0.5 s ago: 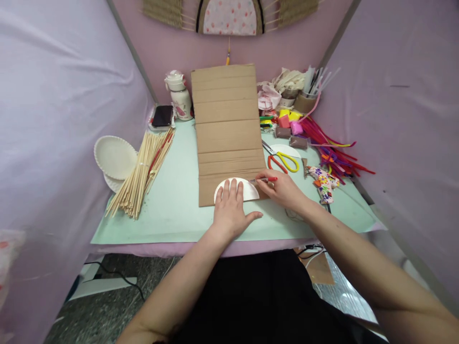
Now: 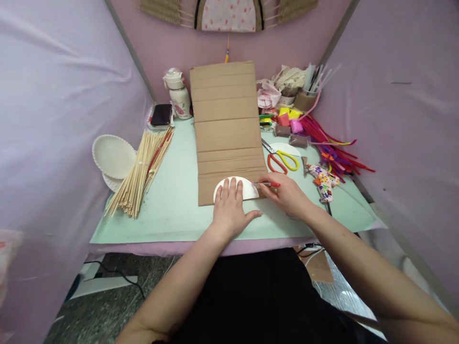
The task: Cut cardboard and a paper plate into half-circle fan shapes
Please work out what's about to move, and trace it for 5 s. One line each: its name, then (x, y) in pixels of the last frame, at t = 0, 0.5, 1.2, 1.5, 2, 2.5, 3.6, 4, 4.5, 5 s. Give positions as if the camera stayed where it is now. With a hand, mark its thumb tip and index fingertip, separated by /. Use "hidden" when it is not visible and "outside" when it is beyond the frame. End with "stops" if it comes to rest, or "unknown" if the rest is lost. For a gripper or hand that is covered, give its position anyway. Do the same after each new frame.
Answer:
white half paper plate: hidden (236, 189) (236, 189) (236, 189) (242, 203) (239, 198) (231, 191) (231, 192) (204, 167) (232, 185)
red pen: (267, 183) (271, 191) (275, 200) (287, 194) (271, 194) (277, 196) (250, 184) (250, 188) (263, 177) (269, 173)
right hand: (261, 185)/(258, 186) (265, 191)/(263, 193) (270, 201)/(268, 202) (280, 196)/(271, 187) (264, 198)/(259, 192) (260, 201)/(265, 191) (244, 193)/(238, 184) (243, 198)/(238, 190) (252, 187)/(251, 178) (260, 177)/(260, 172)

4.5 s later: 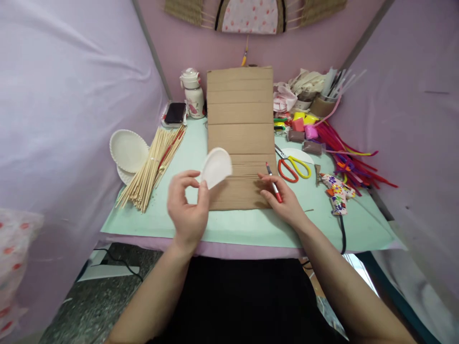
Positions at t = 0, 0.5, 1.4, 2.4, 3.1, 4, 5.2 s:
white half paper plate: (216, 168) (240, 188) (251, 195) (251, 196) (253, 195) (244, 196) (240, 199)
red pen: (273, 183) (281, 179) (285, 178) (286, 178) (278, 182) (267, 188) (266, 189)
left hand: (204, 183)/(203, 189) (268, 209)/(262, 200) (252, 204)/(247, 187) (254, 204)/(248, 188) (254, 204)/(247, 187) (254, 206)/(247, 188) (253, 207)/(253, 190)
right hand: (262, 192)/(261, 182) (271, 182)/(271, 177) (274, 181)/(274, 175) (274, 182)/(275, 176) (267, 189)/(265, 180) (257, 197)/(255, 189) (256, 194)/(254, 189)

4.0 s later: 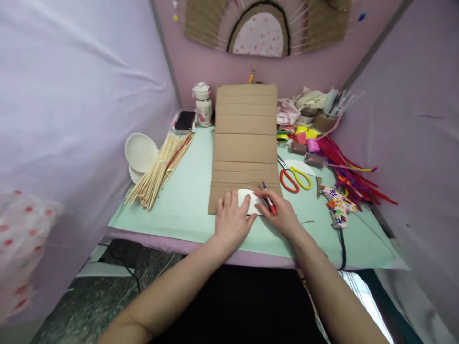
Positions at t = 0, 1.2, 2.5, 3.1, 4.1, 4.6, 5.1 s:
red pen: (268, 196) (266, 197) (243, 171) (232, 178) (234, 181) stops
right hand: (258, 204)/(256, 196) (256, 201)/(255, 195) (236, 174)/(235, 177) (226, 184)/(227, 186) (228, 186)/(228, 189) (230, 183)/(230, 186) (230, 183)/(230, 186)

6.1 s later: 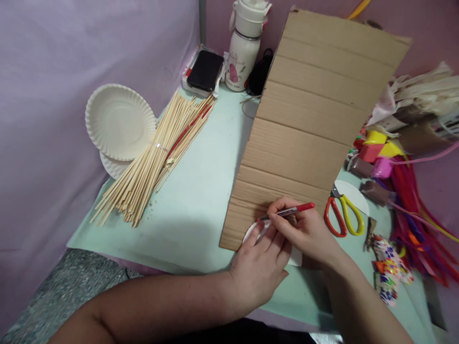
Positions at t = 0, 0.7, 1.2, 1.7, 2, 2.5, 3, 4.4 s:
red pen: (286, 212) (277, 218) (282, 215) (285, 215) (305, 210) (312, 211) (313, 211) (306, 213)
right hand: (272, 216)/(269, 221) (267, 220)/(264, 224) (271, 218)/(268, 222) (273, 218)/(271, 222) (286, 211)/(285, 216) (292, 210)/(291, 215) stops

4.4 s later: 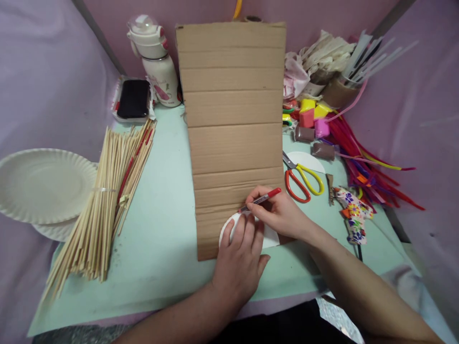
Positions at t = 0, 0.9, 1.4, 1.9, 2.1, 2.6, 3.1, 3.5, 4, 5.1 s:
red pen: (260, 200) (273, 198) (270, 201) (266, 202) (263, 202) (282, 201) (282, 206) (285, 206) (289, 208) (291, 219)
right hand: (249, 204)/(248, 209) (261, 202)/(261, 207) (259, 205)/(258, 209) (256, 205)/(254, 208) (254, 205)/(253, 208) (269, 203)/(268, 207) (270, 208)/(268, 211) (274, 208)/(272, 211) (279, 210)/(277, 213) (279, 219)/(274, 217)

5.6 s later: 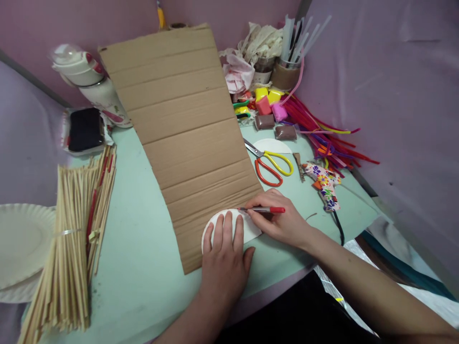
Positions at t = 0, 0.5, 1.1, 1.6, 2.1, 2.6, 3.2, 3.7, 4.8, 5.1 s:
red pen: (262, 209) (264, 209) (267, 212) (270, 212) (274, 219) (277, 220) (289, 232) (289, 233) (305, 264) (298, 264)
right hand: (250, 211)/(247, 212) (252, 210)/(249, 212) (254, 213)/(250, 213) (256, 213)/(253, 214) (260, 217)/(257, 219) (261, 218)/(257, 218) (273, 227)/(271, 231) (273, 229)/(269, 230) (283, 251)/(280, 251) (282, 252)/(278, 253)

